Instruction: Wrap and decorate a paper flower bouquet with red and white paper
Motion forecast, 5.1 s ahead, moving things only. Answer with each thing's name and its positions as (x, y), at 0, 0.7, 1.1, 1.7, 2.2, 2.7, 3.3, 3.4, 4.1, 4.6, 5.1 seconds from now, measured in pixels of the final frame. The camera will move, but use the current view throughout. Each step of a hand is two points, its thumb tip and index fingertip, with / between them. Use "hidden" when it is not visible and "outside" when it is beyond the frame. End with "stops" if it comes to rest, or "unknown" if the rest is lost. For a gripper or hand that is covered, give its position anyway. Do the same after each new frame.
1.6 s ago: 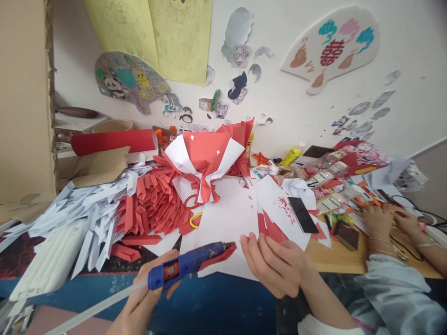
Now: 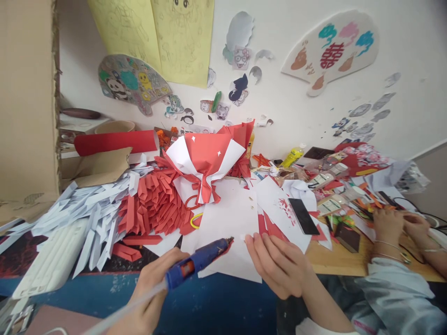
blue hot glue gun: (199, 260) (216, 244) stops
small white paper star: (243, 238) (221, 206) (213, 205) (199, 169) (198, 154) hidden hidden hidden hidden hidden (202, 155)
left hand: (174, 276)/(188, 265) (202, 234)/(205, 225) (207, 203)/(209, 207) (197, 169)/(197, 172) (196, 153)/(196, 157) (197, 155)/(198, 160) (198, 155)/(198, 158) (197, 155)/(196, 157) (194, 168)/(203, 156) (193, 168)/(202, 155) (225, 196)/(234, 191)
right hand: (253, 247)/(238, 249) (222, 203)/(222, 207) (216, 203)/(215, 207) (219, 189)/(222, 185) (208, 186)/(220, 181) (206, 187)/(215, 182) (206, 188)/(215, 181) (206, 188)/(215, 181) (206, 187)/(215, 181) (237, 180)/(239, 175) (267, 220)/(258, 217)

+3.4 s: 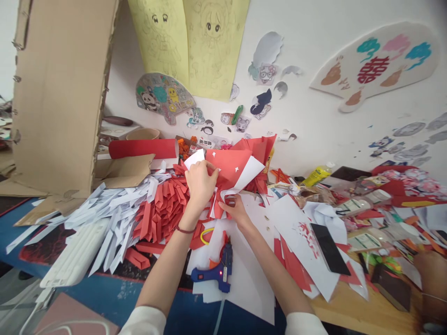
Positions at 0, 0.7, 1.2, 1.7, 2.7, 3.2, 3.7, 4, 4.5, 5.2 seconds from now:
plain white paper sheet: (249, 265) (249, 265) (249, 265) (249, 265) (250, 231) (248, 229) (247, 228) (243, 228) (246, 243) (246, 243)
left hand: (214, 168)/(213, 170) (210, 182)/(220, 170) (209, 182)/(219, 169) (240, 216)/(250, 212) (251, 259)/(258, 262) (252, 262)/(260, 263) (248, 262)/(249, 267) (245, 261)/(248, 263) (248, 271)/(273, 270) (205, 298)/(215, 288)
right hand: (220, 202)/(229, 195) (220, 202)/(229, 195) (254, 199)/(256, 192) (284, 248)/(274, 242) (274, 258)/(275, 256) (281, 290)/(282, 274) (254, 303)/(265, 275) (249, 305)/(259, 276) (291, 301)/(293, 286) outside

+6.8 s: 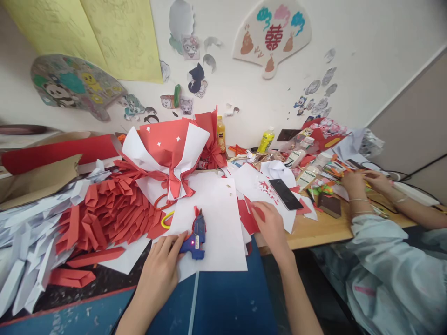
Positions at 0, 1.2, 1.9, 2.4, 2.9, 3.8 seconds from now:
white paper sheet with red pattern: (263, 194) (256, 182) (252, 180) (253, 178) (252, 178) (242, 181)
left hand: (178, 251)/(188, 231) (176, 250)/(185, 230) (189, 238)/(197, 218) (248, 216)/(251, 215) (244, 207)/(252, 209) (180, 201)/(191, 195)
right hand: (252, 210)/(248, 205) (254, 189)/(251, 190) (251, 190)/(248, 190) (251, 190)/(247, 190) (250, 191)/(247, 191) (196, 193)/(193, 194)

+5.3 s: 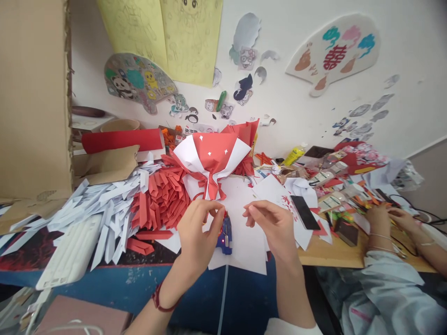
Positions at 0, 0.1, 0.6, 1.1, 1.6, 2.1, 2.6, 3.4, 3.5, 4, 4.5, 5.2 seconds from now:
blue hot glue gun: (225, 235) (225, 235) (225, 235) (225, 235) (225, 235) (225, 235) (225, 235) (198, 250) (197, 251) (199, 250) (202, 251) (201, 254)
small white paper star: (244, 207) (237, 211) (219, 222) (241, 215) (241, 216) (242, 218) (251, 213) (253, 228) (251, 228) (246, 233) (247, 237) (249, 239)
left hand: (220, 210)/(222, 213) (222, 218)/(226, 215) (224, 238)/(235, 235) (237, 216)/(235, 222) (238, 216)/(235, 220) (241, 218)/(238, 223) (212, 245)/(213, 230) (177, 266)/(192, 263) (175, 269)/(190, 260) (174, 269)/(186, 251) (177, 271)/(186, 262) (175, 272)/(186, 260)
right hand: (249, 208)/(245, 208) (245, 214)/(238, 211) (233, 236)/(224, 220) (246, 217)/(242, 215) (245, 216)/(242, 218) (245, 218)/(244, 219) (253, 213)/(253, 214) (258, 237)/(255, 231) (255, 236)/(252, 231) (250, 239)/(249, 236) (254, 241)/(251, 240) (253, 239)/(249, 242)

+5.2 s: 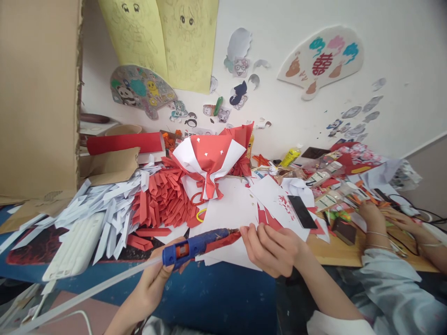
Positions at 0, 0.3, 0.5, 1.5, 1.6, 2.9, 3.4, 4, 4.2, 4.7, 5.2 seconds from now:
blue hot glue gun: (196, 246) (196, 246) (196, 247) (226, 232) stops
small white paper star: (239, 230) (239, 231) (239, 231) (240, 188) (234, 178) (214, 168) stops
left hand: (170, 261)/(182, 251) (170, 262)/(182, 255) (172, 262)/(183, 257) (212, 238)/(218, 225) (215, 239)/(218, 224) (199, 228)/(210, 224) stops
right hand: (243, 229)/(239, 232) (246, 227)/(241, 234) (247, 230)/(239, 235) (241, 187)/(241, 190) (236, 178)/(237, 181) (216, 168)/(217, 171) (216, 167)/(217, 169) stops

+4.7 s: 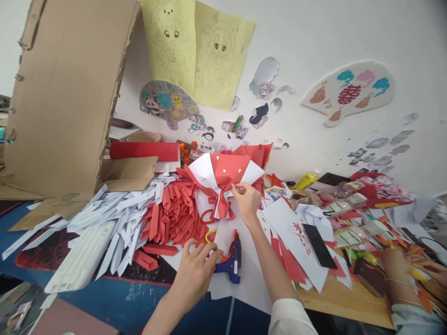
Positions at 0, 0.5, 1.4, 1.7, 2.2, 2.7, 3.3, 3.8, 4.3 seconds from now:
left hand: (211, 256)/(223, 251) (212, 256)/(224, 252) (211, 257)/(223, 254) (211, 257)/(223, 254) (213, 256)/(225, 254) (213, 256)/(225, 253) (212, 245)/(221, 240) (224, 207)/(221, 203) (217, 214)/(223, 205)
right hand: (234, 185)/(235, 188) (234, 185)/(236, 189) (235, 185)/(235, 187) (236, 184)/(235, 187) (236, 185)/(247, 169) (235, 180)/(249, 158) (247, 191)/(262, 183) unknown

